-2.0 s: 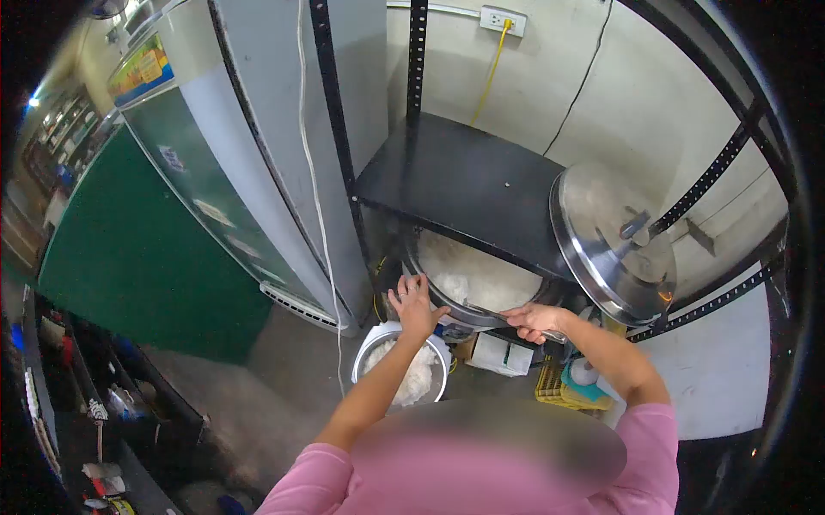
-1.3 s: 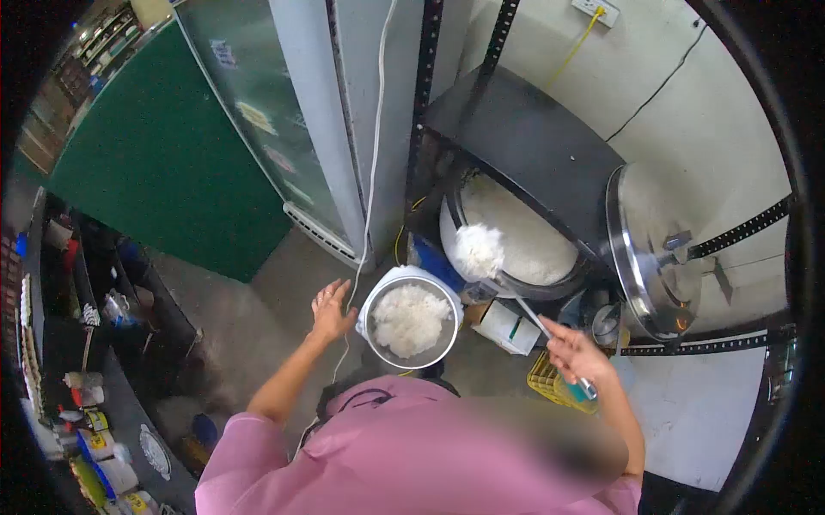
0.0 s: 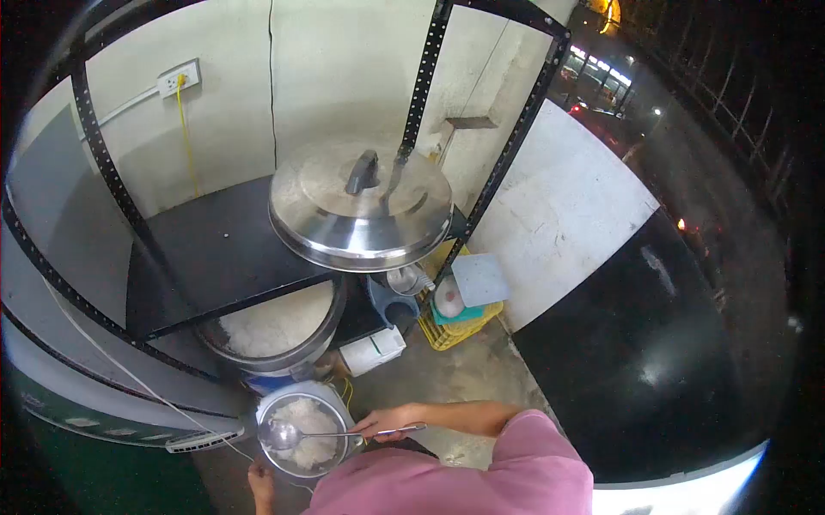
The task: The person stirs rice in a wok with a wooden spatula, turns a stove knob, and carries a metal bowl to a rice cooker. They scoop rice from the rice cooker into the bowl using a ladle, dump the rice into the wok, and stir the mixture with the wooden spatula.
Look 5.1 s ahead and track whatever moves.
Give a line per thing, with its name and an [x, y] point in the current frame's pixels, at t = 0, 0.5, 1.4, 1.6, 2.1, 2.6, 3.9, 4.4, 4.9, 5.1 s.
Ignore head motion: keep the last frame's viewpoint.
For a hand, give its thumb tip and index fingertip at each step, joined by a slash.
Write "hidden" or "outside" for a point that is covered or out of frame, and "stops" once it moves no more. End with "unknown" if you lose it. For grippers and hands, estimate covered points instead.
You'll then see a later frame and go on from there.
long metal ladle: [338, 435] [317, 347] [244, 327] [266, 315] [261, 314] [286, 317] [315, 331] [290, 339] stops
left hand: [270, 469]/[260, 461] [247, 410]/[236, 398] [268, 364]/[227, 347] [273, 362]/[226, 352] [274, 363]/[223, 355] [273, 363]/[223, 355] [273, 363]/[222, 357] [275, 362]/[223, 354] [256, 387]/[218, 371] [257, 436]/[228, 420]
right hand: [365, 437]/[348, 435] [350, 355]/[331, 351] [261, 321]/[258, 311] [285, 327]/[276, 321] [276, 317]/[262, 305] [321, 313]/[300, 310] [325, 337]/[329, 338] [294, 345]/[297, 347] [299, 339]/[292, 337] [309, 338]/[301, 334]

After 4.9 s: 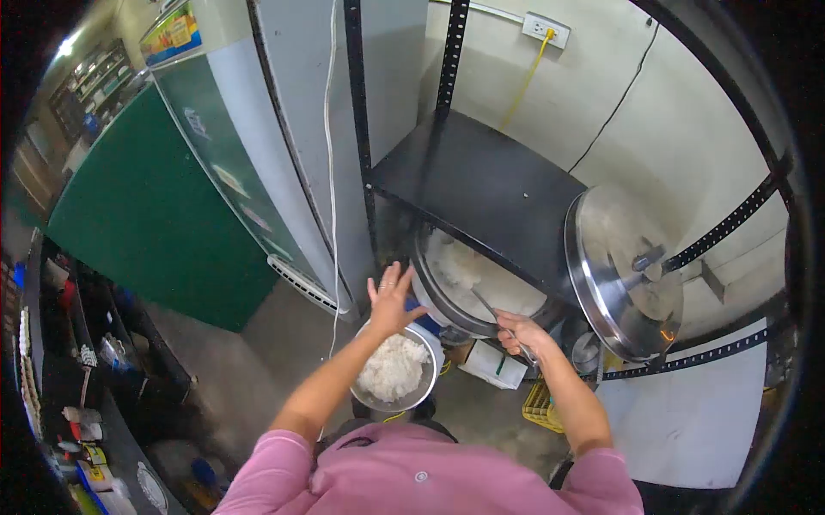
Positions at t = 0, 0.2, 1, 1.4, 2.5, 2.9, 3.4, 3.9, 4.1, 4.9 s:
long metal ladle: [490, 309] [496, 315] [414, 383] [413, 378] [510, 291] [499, 279] [497, 317] [472, 303] [464, 293] [480, 355]
left hand: [423, 312]/[410, 270] [377, 340]/[369, 306] [306, 423]/[291, 411] [308, 417]/[297, 405] [396, 345]/[393, 328] [442, 315]/[431, 284] [443, 314]/[432, 286] [444, 319]/[432, 293] [444, 317]/[432, 289] [317, 387]/[317, 374]
right hand: [498, 320]/[490, 311] [509, 328]/[501, 317] [435, 420]/[425, 396] [438, 421]/[433, 398] [517, 316]/[515, 292] [514, 304]/[506, 282] [508, 330]/[503, 331] [470, 302]/[469, 309] [469, 291]/[468, 298] [512, 393]/[504, 375]

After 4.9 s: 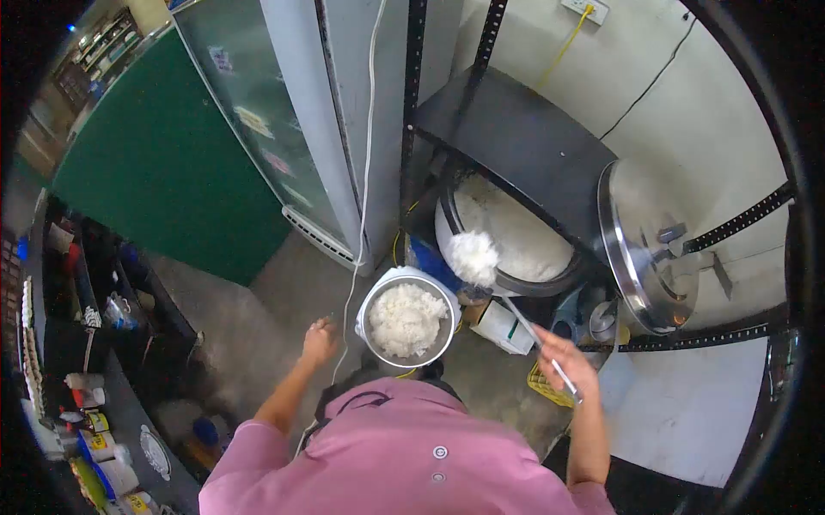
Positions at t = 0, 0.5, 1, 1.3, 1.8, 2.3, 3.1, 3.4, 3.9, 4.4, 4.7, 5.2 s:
long metal ladle: [513, 308] [438, 331] [440, 332] [443, 340] [492, 330] [535, 239] hidden hidden hidden hidden hidden hidden
large steel rice cooker lid: [648, 247] [648, 247] [648, 247] [648, 247] [648, 247] [648, 247] [648, 247] [648, 247] [633, 225] [390, 268] [463, 263] [497, 247]
left hand: [335, 339]/[335, 325] [312, 380]/[309, 369] [319, 374]/[313, 369] [322, 363]/[318, 358] [343, 348]/[339, 341] [432, 306]/[430, 293] [645, 252]/[646, 244] [673, 244]/[672, 224] [680, 204]/[670, 182] [397, 270]/[391, 241] [496, 243]/[492, 225] [536, 205]/[535, 190]
right hand: [544, 349]/[534, 331] [444, 370]/[446, 343] [452, 381]/[455, 355] [453, 388]/[459, 364] [527, 370]/[511, 353] [532, 246]/[533, 236] [545, 234]/[553, 225] [546, 247]/[554, 235] [563, 340]/[569, 331] [546, 338]/[544, 339] [541, 351]/[542, 347] [555, 395]/[557, 390]

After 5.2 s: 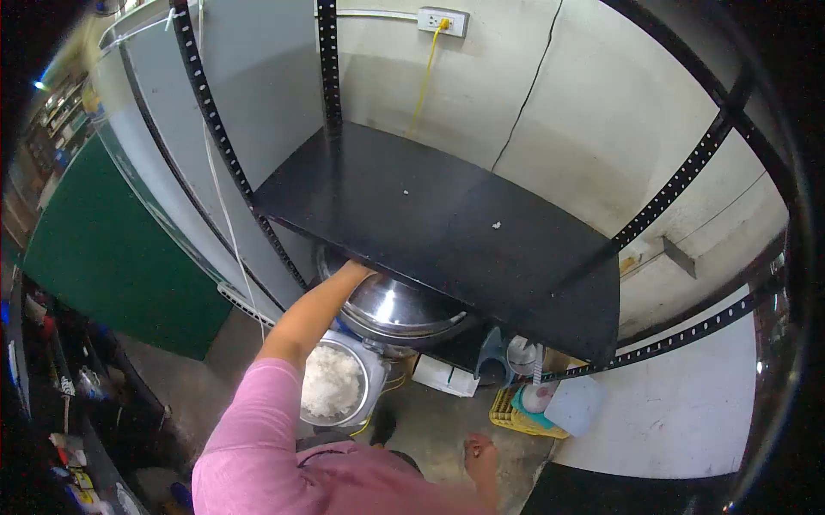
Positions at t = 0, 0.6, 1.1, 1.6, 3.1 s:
metal bowl: [327, 382] [327, 382] [327, 382] [315, 380] [98, 472]
large steel rice cooker lid: [393, 299] [397, 298] [403, 299] [410, 278] hidden
left hand: [399, 252]/[399, 236] [401, 251]/[401, 237] [394, 255]/[394, 242] [275, 375]/[273, 373] [108, 500]/[107, 496]
right hand: [469, 443]/[472, 437] [432, 401]/[432, 391] [426, 398]/[426, 391] [375, 388]/[378, 380] [96, 434]/[97, 431]

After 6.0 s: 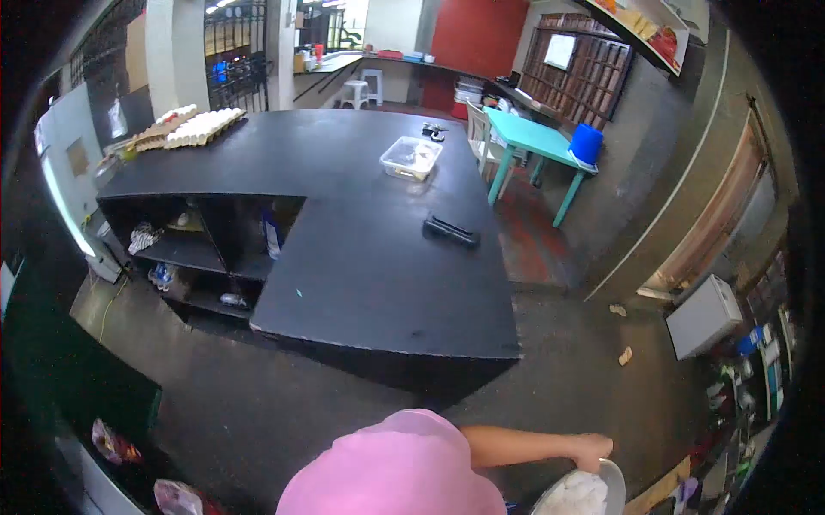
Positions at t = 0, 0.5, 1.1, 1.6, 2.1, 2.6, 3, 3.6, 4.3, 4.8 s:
metal bowl: hidden hidden [706, 381] [715, 377] [749, 411] hidden hidden [676, 447] [592, 482] [597, 482]

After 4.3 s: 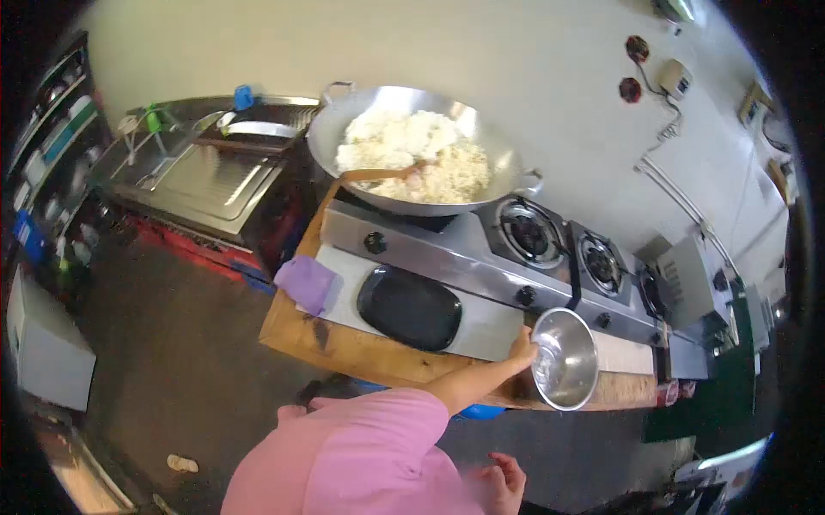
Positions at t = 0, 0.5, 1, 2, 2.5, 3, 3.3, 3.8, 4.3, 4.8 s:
wooden spatula: [382, 173] [382, 173] [393, 165] [425, 141] [397, 147] [436, 113] [401, 158] [460, 187] [433, 139] [406, 116]
purple cloth: [307, 283] [307, 283] [312, 278] [268, 133] [324, 95] [332, 100] stops
left hand: [535, 342]/[530, 330] [365, 317]/[366, 307] [302, 300]/[312, 277] [256, 118]/[267, 119] [320, 78]/[323, 82] [333, 84]/[338, 89] stops
right hand: [492, 468]/[492, 457] [416, 331]/[418, 314] [349, 166]/[358, 175] [410, 135]/[420, 129] [379, 149]/[383, 134] [412, 118]/[420, 108] [387, 151]/[386, 129] [435, 168]/[442, 177] [413, 130]/[416, 114] [377, 123]/[385, 101]

